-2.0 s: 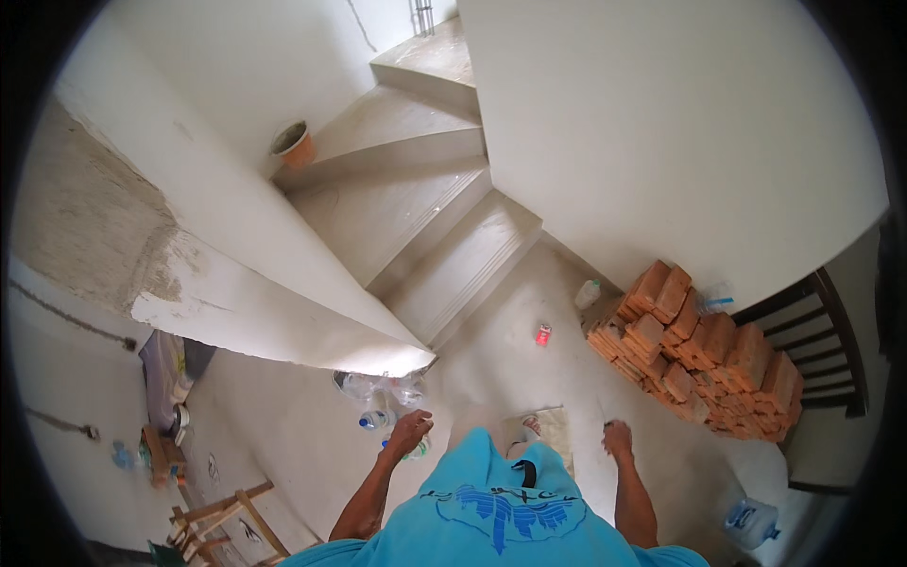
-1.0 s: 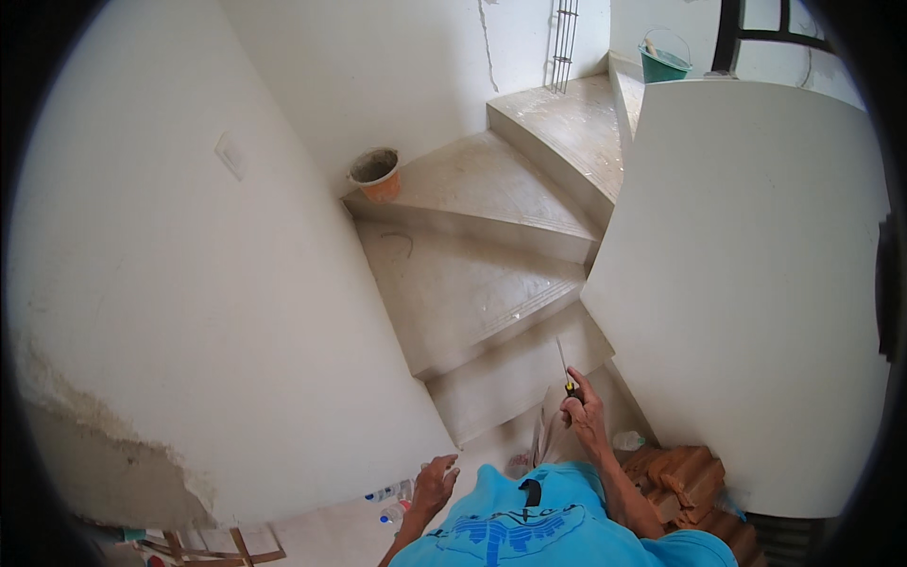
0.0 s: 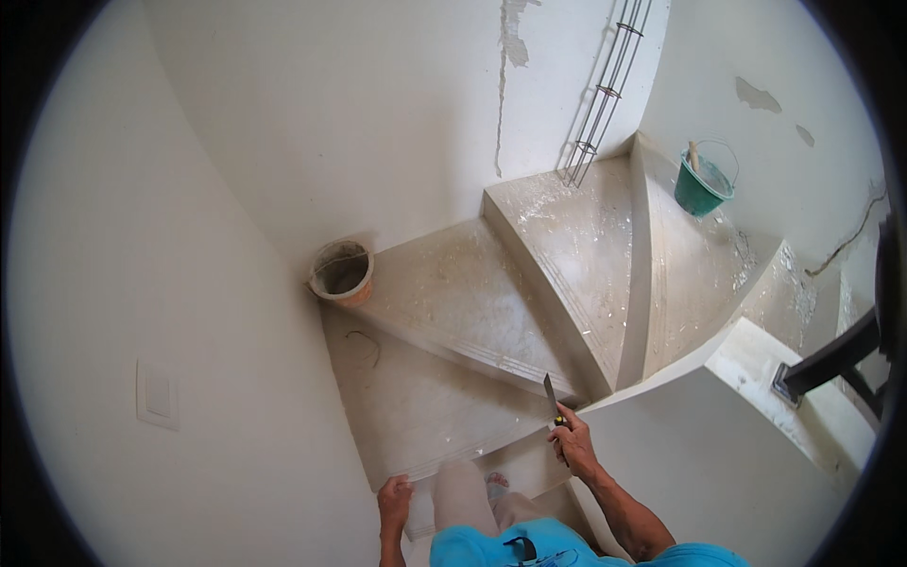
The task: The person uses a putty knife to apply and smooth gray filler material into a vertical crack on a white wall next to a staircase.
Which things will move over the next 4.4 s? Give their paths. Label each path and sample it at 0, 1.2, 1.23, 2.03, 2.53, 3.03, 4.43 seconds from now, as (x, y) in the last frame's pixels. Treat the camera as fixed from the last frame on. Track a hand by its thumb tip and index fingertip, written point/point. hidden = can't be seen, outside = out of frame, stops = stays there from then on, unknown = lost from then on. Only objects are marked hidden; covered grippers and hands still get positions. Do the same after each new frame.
putty knife with black and yellow handle: (557, 414) (568, 300) (571, 296) (508, 101) (489, 46) (484, 28) (481, 28)
left hand: (407, 486)/(407, 481) (347, 177)/(348, 177) (350, 151)/(351, 148) outside outside outside outside
right hand: (557, 431)/(556, 404) (559, 311)/(570, 296) (563, 303)/(574, 288) (508, 100)/(509, 107) (484, 51)/(496, 46) (476, 39)/(493, 26) (470, 41)/(490, 26)

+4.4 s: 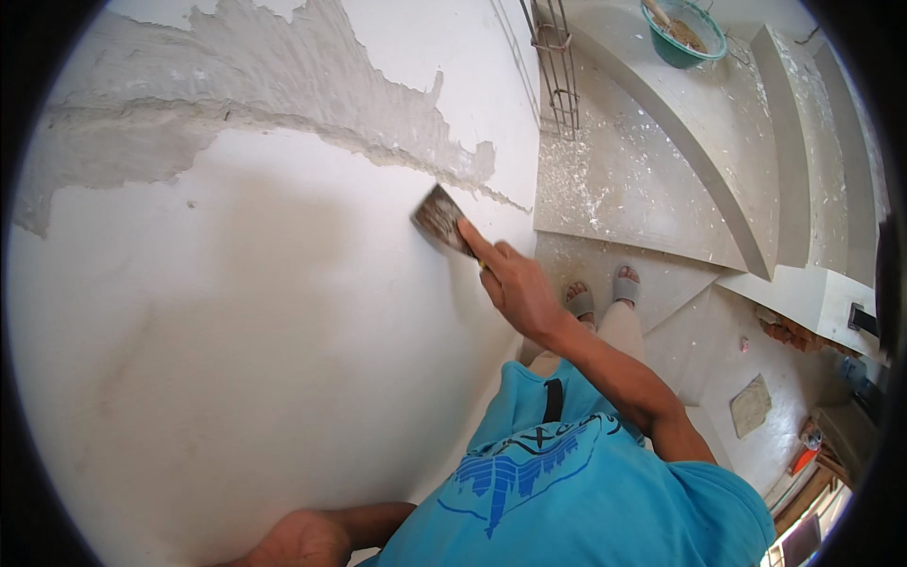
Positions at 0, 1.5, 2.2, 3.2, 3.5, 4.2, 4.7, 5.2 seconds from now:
putty knife with black and yellow handle: (455, 231) (460, 254) (449, 230) (444, 229) (442, 220) (430, 215) (447, 231) (430, 227)
left hand: outside outside outside outside/(215, 564) outside outside/(213, 565) (250, 563)/(213, 556) (248, 558)/(214, 548)
right hand: (488, 273)/(468, 221) (494, 284)/(469, 236) (492, 272)/(462, 223) (486, 265)/(460, 216) (483, 263)/(459, 214) (482, 258)/(447, 207) (486, 262)/(450, 215) (484, 261)/(448, 218)

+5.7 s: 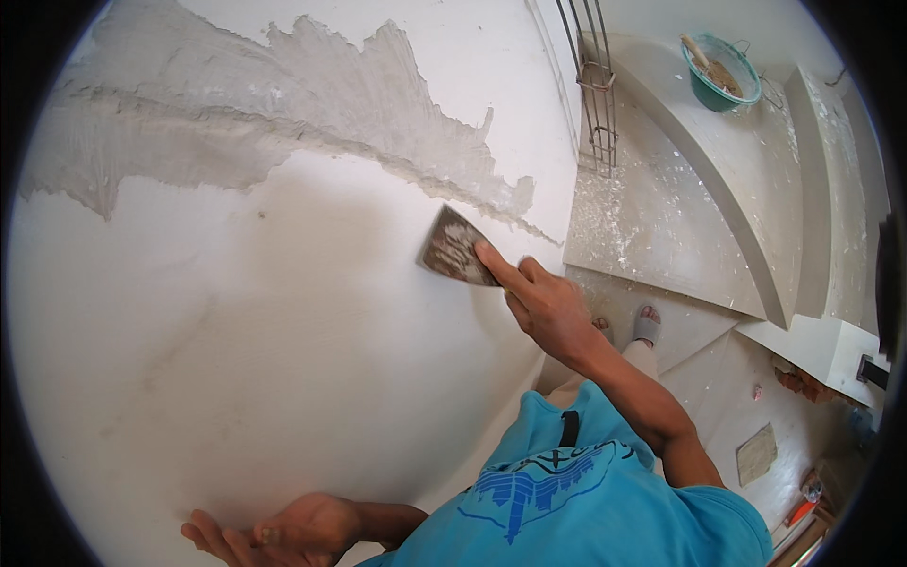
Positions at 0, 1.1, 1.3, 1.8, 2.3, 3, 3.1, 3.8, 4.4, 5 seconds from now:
putty knife with black and yellow handle: (468, 255) (429, 233) (432, 239) (431, 231) (406, 220) (374, 202) (389, 215) (456, 216) (416, 59) (305, 71)
left hand: (256, 537)/(230, 524) (272, 544)/(239, 528) (276, 544)/(241, 528) (273, 542)/(241, 531) (277, 530)/(248, 516) (280, 526)/(254, 513) (279, 527)/(257, 515) (291, 524)/(278, 517) (262, 507)/(249, 496) (114, 375)/(72, 376)
right hand: (514, 291)/(485, 246) (488, 262)/(436, 219) (495, 266)/(440, 228) (493, 253)/(435, 214) (482, 253)/(419, 209) (465, 236)/(390, 192) (471, 238)/(399, 196) (506, 256)/(451, 185) (463, 47)/(473, 33) (305, 33)/(318, 9)

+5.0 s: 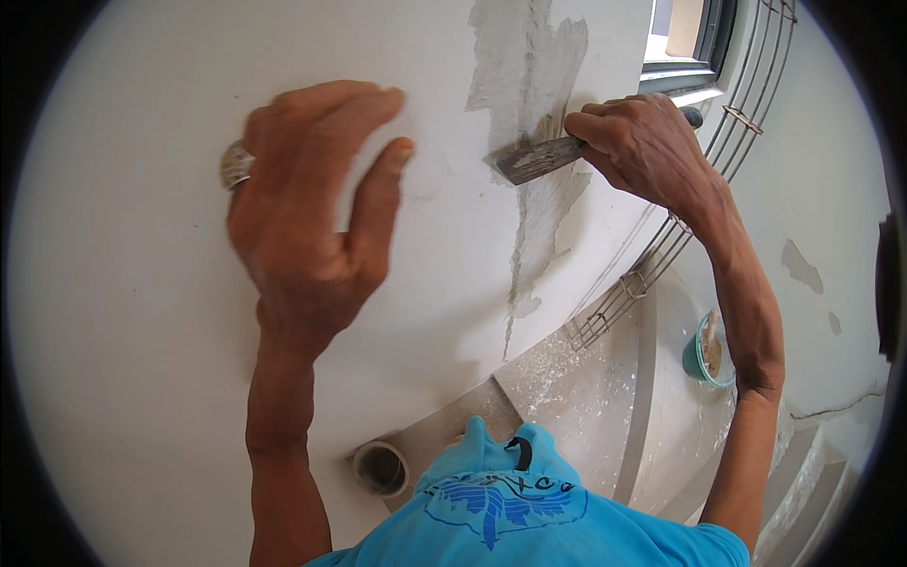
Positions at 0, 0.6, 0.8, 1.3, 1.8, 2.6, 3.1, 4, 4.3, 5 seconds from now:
putty knife with black and yellow handle: (558, 153) (563, 151) (553, 150) (563, 138) (542, 170) (564, 135) (512, 204) (570, 156) (552, 181) (566, 174)
left hand: (390, 144)/(396, 109) (243, 95)/(248, 59) (243, 104)/(242, 70) (230, 136)/(228, 95) (228, 132)/(233, 91) (232, 139)/(231, 96) (223, 140)/(224, 99) (220, 143)/(224, 105) (215, 139)/(218, 100) (228, 139)/(227, 103)
right hand: (579, 140)/(597, 141) (579, 139)/(581, 129) (575, 135)/(577, 127) (578, 131)/(573, 121) (559, 153)/(560, 146) (585, 125)/(581, 122) (543, 167)/(536, 170) (588, 144)/(593, 145) (585, 158)/(593, 160) (590, 160)/(594, 160)

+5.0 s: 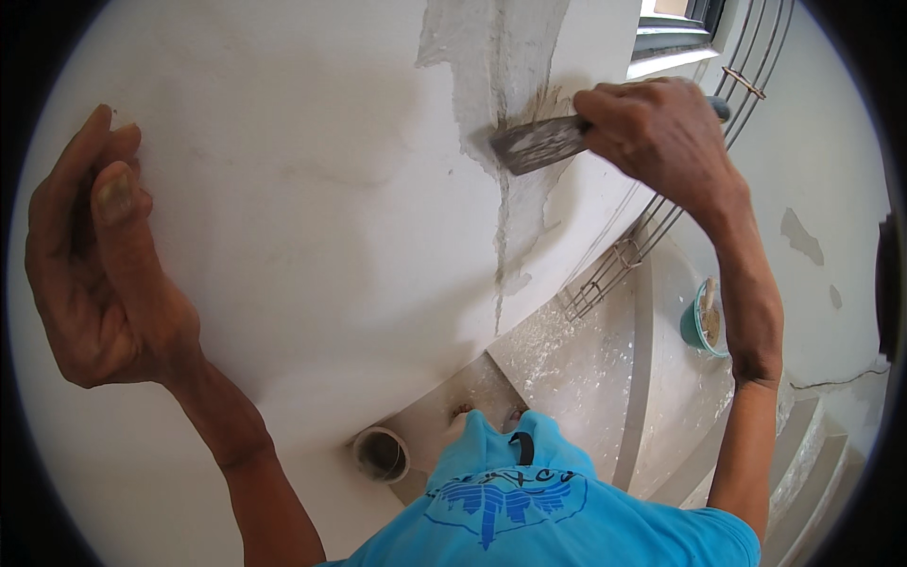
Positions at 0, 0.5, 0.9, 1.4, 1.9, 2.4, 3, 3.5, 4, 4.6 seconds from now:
putty knife with black and yellow handle: (558, 139) (566, 131) (554, 152) (574, 123) (547, 152) (579, 126) (558, 142) (571, 139) (572, 219) (572, 181)
left hand: (111, 159)/(108, 114) (103, 162)/(104, 114) (94, 161)/(94, 127) (93, 167)/(99, 130) (105, 157)/(109, 130) (104, 154)/(100, 133) (101, 156)/(100, 136) (98, 159)/(100, 143) (84, 171)/(79, 147) (92, 172)/(91, 136)
right hand: (586, 121)/(591, 122) (593, 114)/(604, 118) (580, 134)/(596, 133) (590, 119)/(605, 119) (573, 133)/(584, 133) (593, 121)/(611, 124) (583, 133)/(597, 133) (591, 144)/(610, 145) (578, 244)/(581, 241) (580, 211)/(576, 210)

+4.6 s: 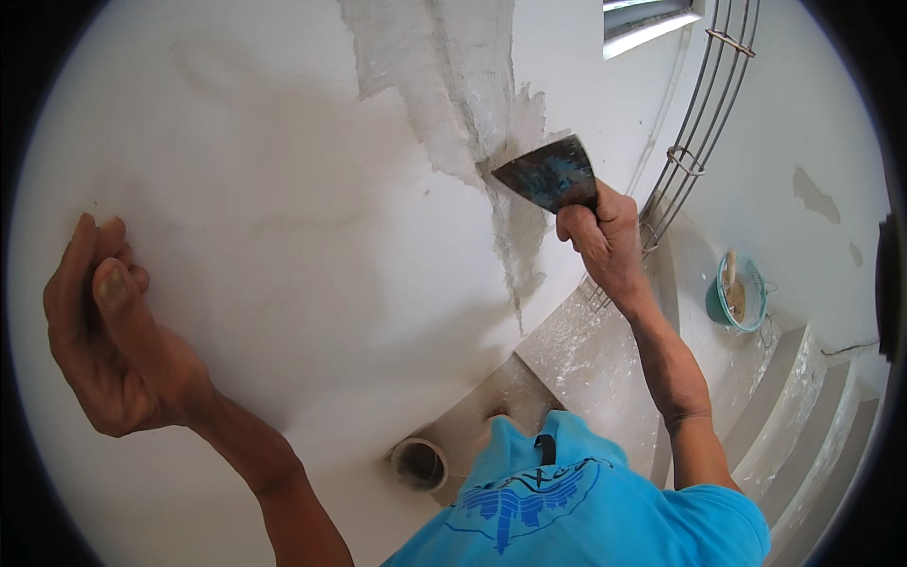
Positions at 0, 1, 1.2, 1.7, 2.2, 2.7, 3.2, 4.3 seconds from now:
putty knife with black and yellow handle: (558, 180) (551, 193) (550, 175) (548, 173) (543, 164) (554, 155) (502, 172) (520, 152)
left hand: (99, 262)/(91, 233) (95, 263)/(87, 224) (93, 265)/(88, 226) (93, 255)/(69, 227) (110, 247)/(113, 227) (105, 245)/(113, 233) (95, 281)/(66, 242) (89, 279)/(61, 242)
right hand: (571, 209)/(566, 209) (571, 210)/(567, 199) (581, 173)/(585, 170) (577, 145)/(581, 154) (570, 137)/(570, 139) (569, 136)/(574, 136) (523, 140)/(514, 136) (541, 131)/(537, 125)

